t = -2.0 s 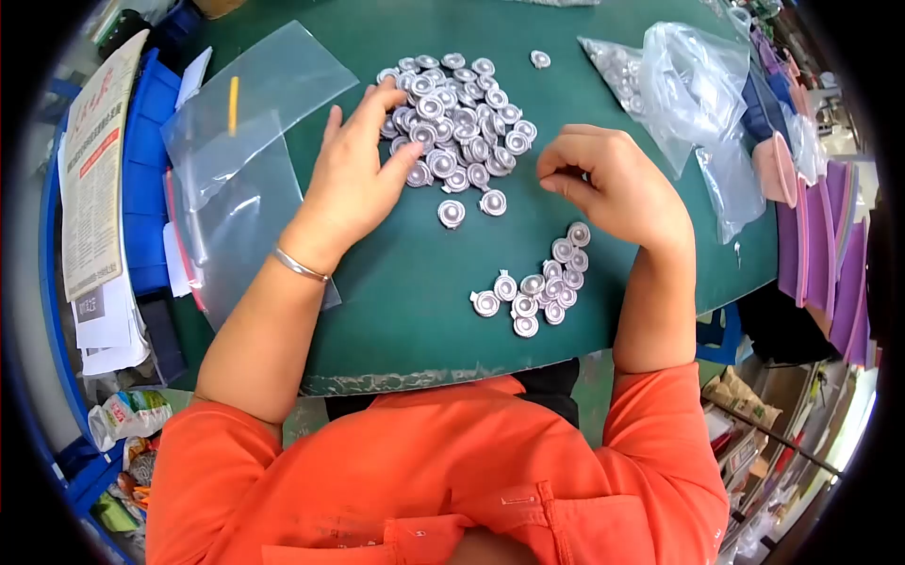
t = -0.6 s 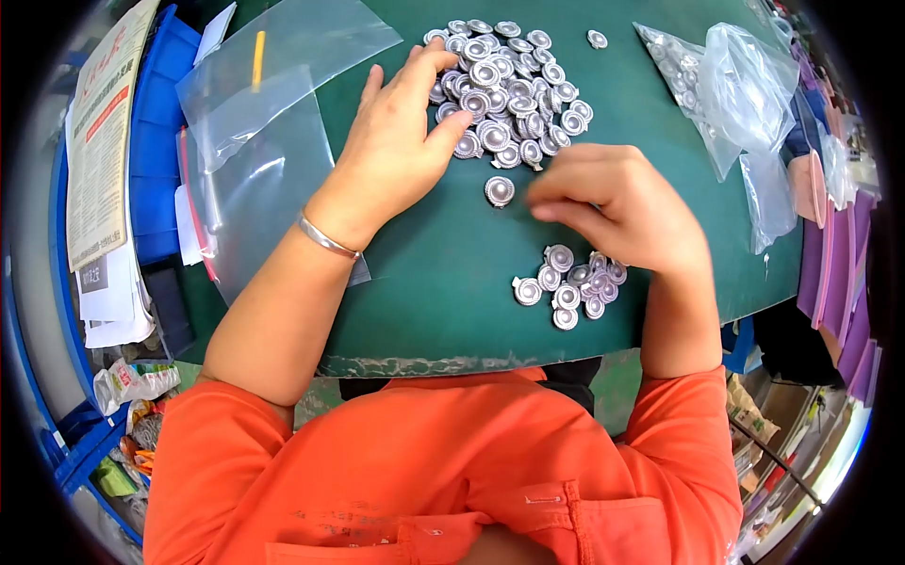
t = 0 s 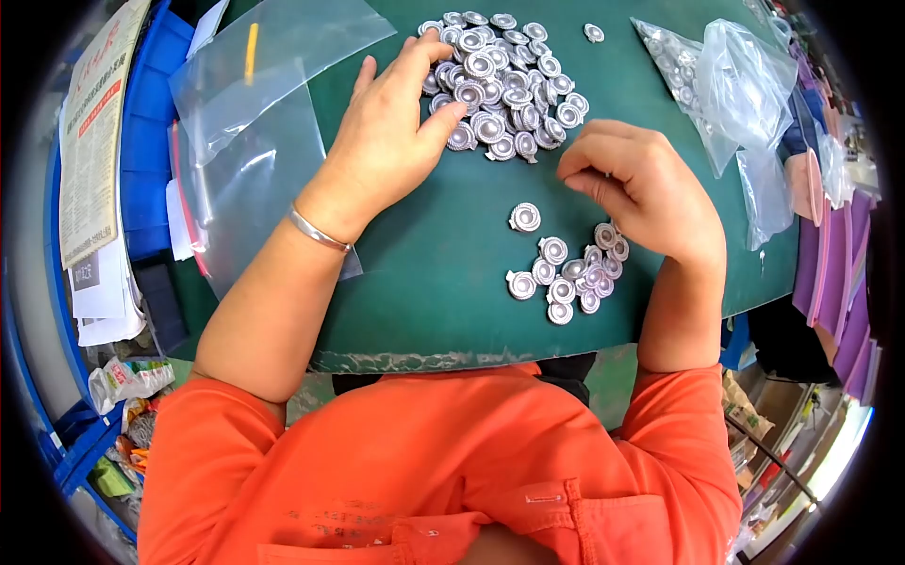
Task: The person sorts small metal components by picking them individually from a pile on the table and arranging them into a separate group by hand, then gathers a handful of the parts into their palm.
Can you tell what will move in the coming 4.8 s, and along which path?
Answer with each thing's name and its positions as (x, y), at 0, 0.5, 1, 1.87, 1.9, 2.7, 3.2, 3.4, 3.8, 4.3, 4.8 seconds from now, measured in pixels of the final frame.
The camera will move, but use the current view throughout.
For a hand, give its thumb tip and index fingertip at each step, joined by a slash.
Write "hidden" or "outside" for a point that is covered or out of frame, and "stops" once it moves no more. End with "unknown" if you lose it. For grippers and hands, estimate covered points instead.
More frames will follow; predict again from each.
small round metal part: (526, 144) (526, 144) (529, 171) (577, 243) (577, 243) (577, 243) (577, 243) hidden hidden hidden hidden
small round metal part: hidden hidden hidden (563, 137) (563, 137) (564, 181) (562, 168) (567, 176) hidden hidden hidden
right hand: (574, 179)/(572, 170) (552, 210)/(549, 193) (539, 184)/(539, 163) (585, 210)/(569, 200) (588, 214)/(569, 204) (577, 183)/(578, 157) (584, 162)/(585, 143) (574, 186)/(567, 158) outside (598, 8)/outside (593, 137)/(593, 118)

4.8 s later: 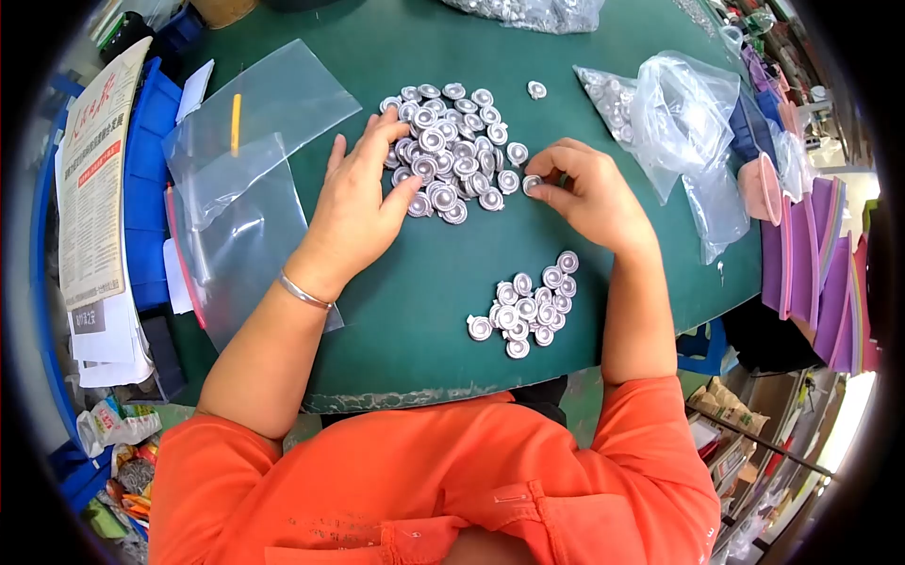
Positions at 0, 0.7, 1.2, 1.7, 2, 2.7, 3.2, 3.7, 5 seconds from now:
small round metal part: (532, 185) (535, 227) (550, 271) hidden hidden hidden hidden hidden hidden
small round metal part: (508, 181) (508, 181) (508, 181) (518, 203) (513, 215) (513, 215) hidden hidden hidden
right hand: (535, 191)/(535, 173) (543, 223)/(539, 207) (553, 269)/(551, 255) (538, 218)/(538, 209) (556, 200)/(553, 190) (547, 210)/(543, 200) (516, 264)/(518, 248) (522, 191)/(520, 180) (548, 162)/(544, 154)

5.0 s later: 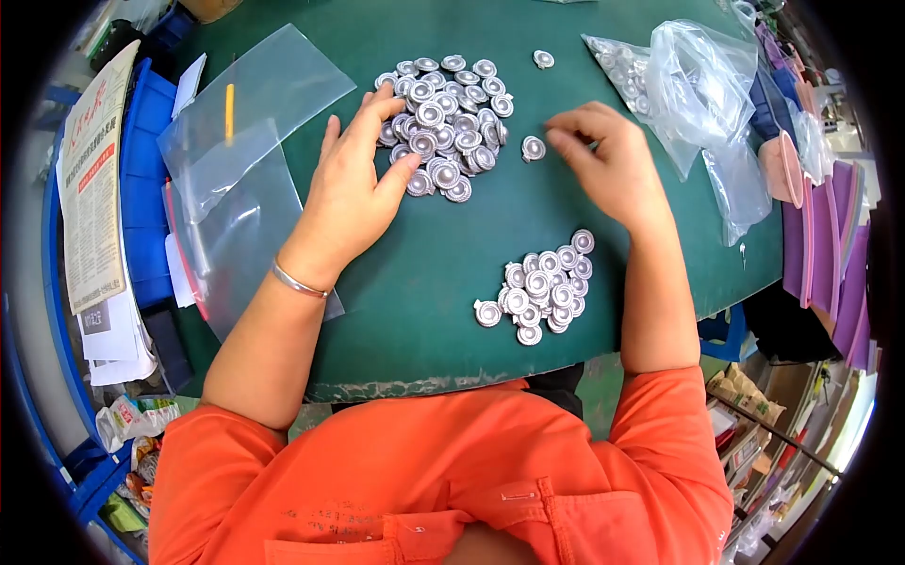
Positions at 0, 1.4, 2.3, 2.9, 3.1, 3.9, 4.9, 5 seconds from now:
small round metal part: (533, 148) (533, 148) (533, 148) (555, 205) (554, 200) (547, 201) hidden hidden
right hand: (558, 133)/(554, 125) (564, 162)/(534, 151) (560, 160)/(559, 141) (565, 218)/(562, 189) (567, 213)/(559, 183) (559, 204)/(547, 190) (538, 81)/(505, 63) (542, 130)/(510, 116)

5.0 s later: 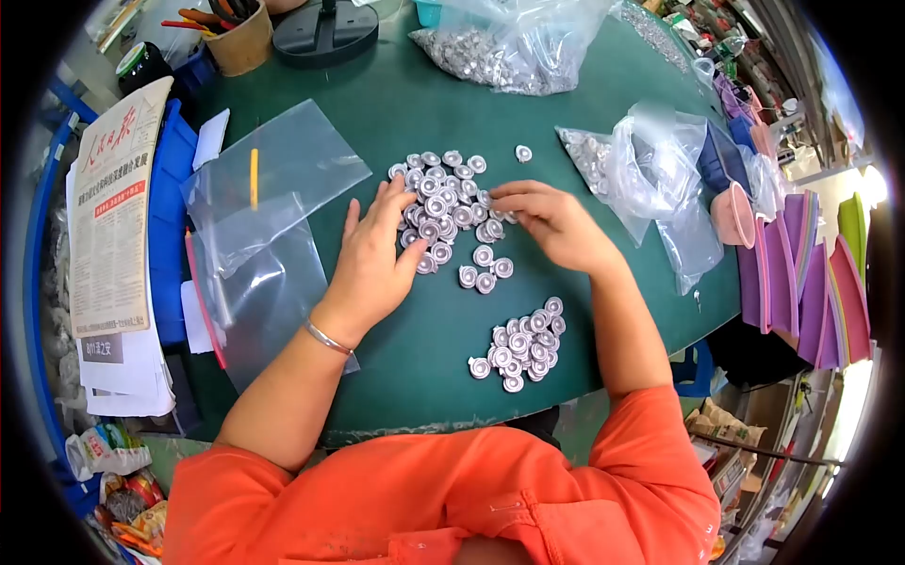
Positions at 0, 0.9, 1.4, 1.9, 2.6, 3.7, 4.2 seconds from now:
small round metal part: (506, 211) (506, 211) (506, 211) (506, 211) (528, 262) (519, 298) (519, 298)
small round metal part: (502, 267) (502, 267) (502, 267) (502, 267) (502, 267) (517, 252) (530, 270)
right hand: (522, 218)/(497, 208) (549, 233)/(549, 225) (540, 238)/(539, 223) (544, 273)/(541, 259) (537, 259)/(537, 246) (525, 255)/(520, 243) (535, 265)/(533, 257)

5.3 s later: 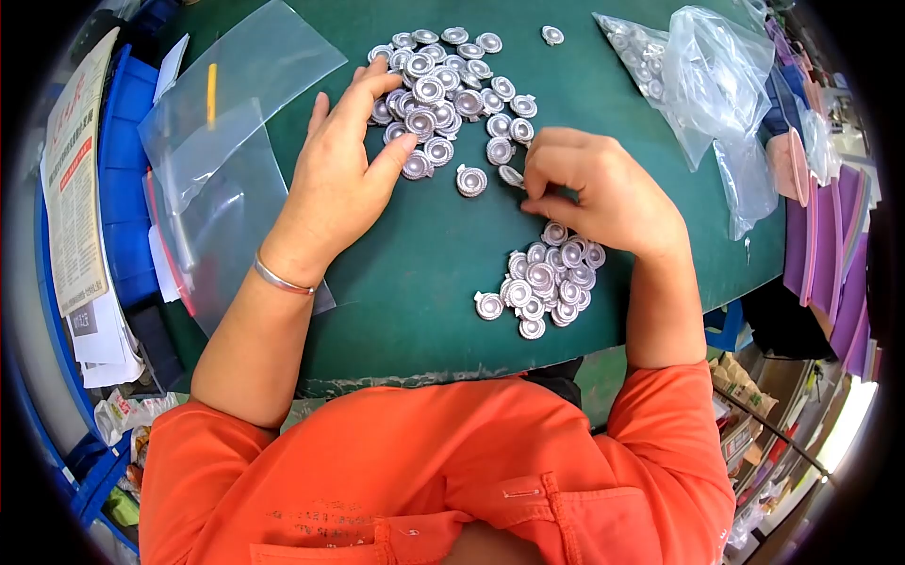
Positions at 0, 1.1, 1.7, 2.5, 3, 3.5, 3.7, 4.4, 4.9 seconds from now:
small round metal part: (499, 150) (511, 185) (513, 200) (494, 258) stops
small round metal part: (471, 181) (471, 181) (471, 181) (482, 200) (489, 212) (496, 220) hidden hidden hidden
right hand: (535, 212)/(533, 192) (527, 177)/(521, 162) (540, 202)/(534, 191) (492, 197)/(486, 177) (498, 210)/(483, 185) (501, 226)/(501, 211) (521, 241)/(515, 225) (574, 132)/(567, 119) (514, 178)/(507, 161)

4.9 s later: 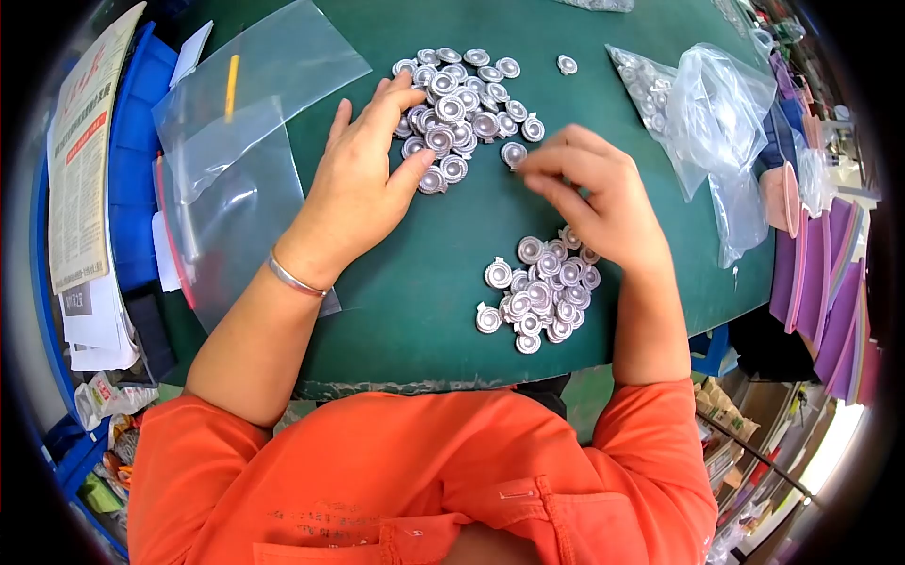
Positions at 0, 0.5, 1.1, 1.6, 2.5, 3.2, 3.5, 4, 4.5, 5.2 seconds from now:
small round metal part: (513, 154) (517, 175) (519, 183) (528, 177) stops
small round metal part: (533, 129) (533, 129) (533, 129) (533, 129) (557, 147) hidden hidden hidden hidden hidden
small round metal part: (567, 64) (567, 64) (567, 64) (567, 64) (567, 64) (567, 64) (565, 85) (571, 141) (573, 146) (570, 249)
right hand: (523, 200)/(518, 183) (527, 187)/(529, 155) (526, 198)/(529, 174) (542, 170)/(539, 162) (568, 147)/(562, 129) (583, 149)/(574, 143) (572, 94)/(562, 76) (623, 139)/(613, 120) (589, 151)/(583, 133) (582, 240)/(579, 228)

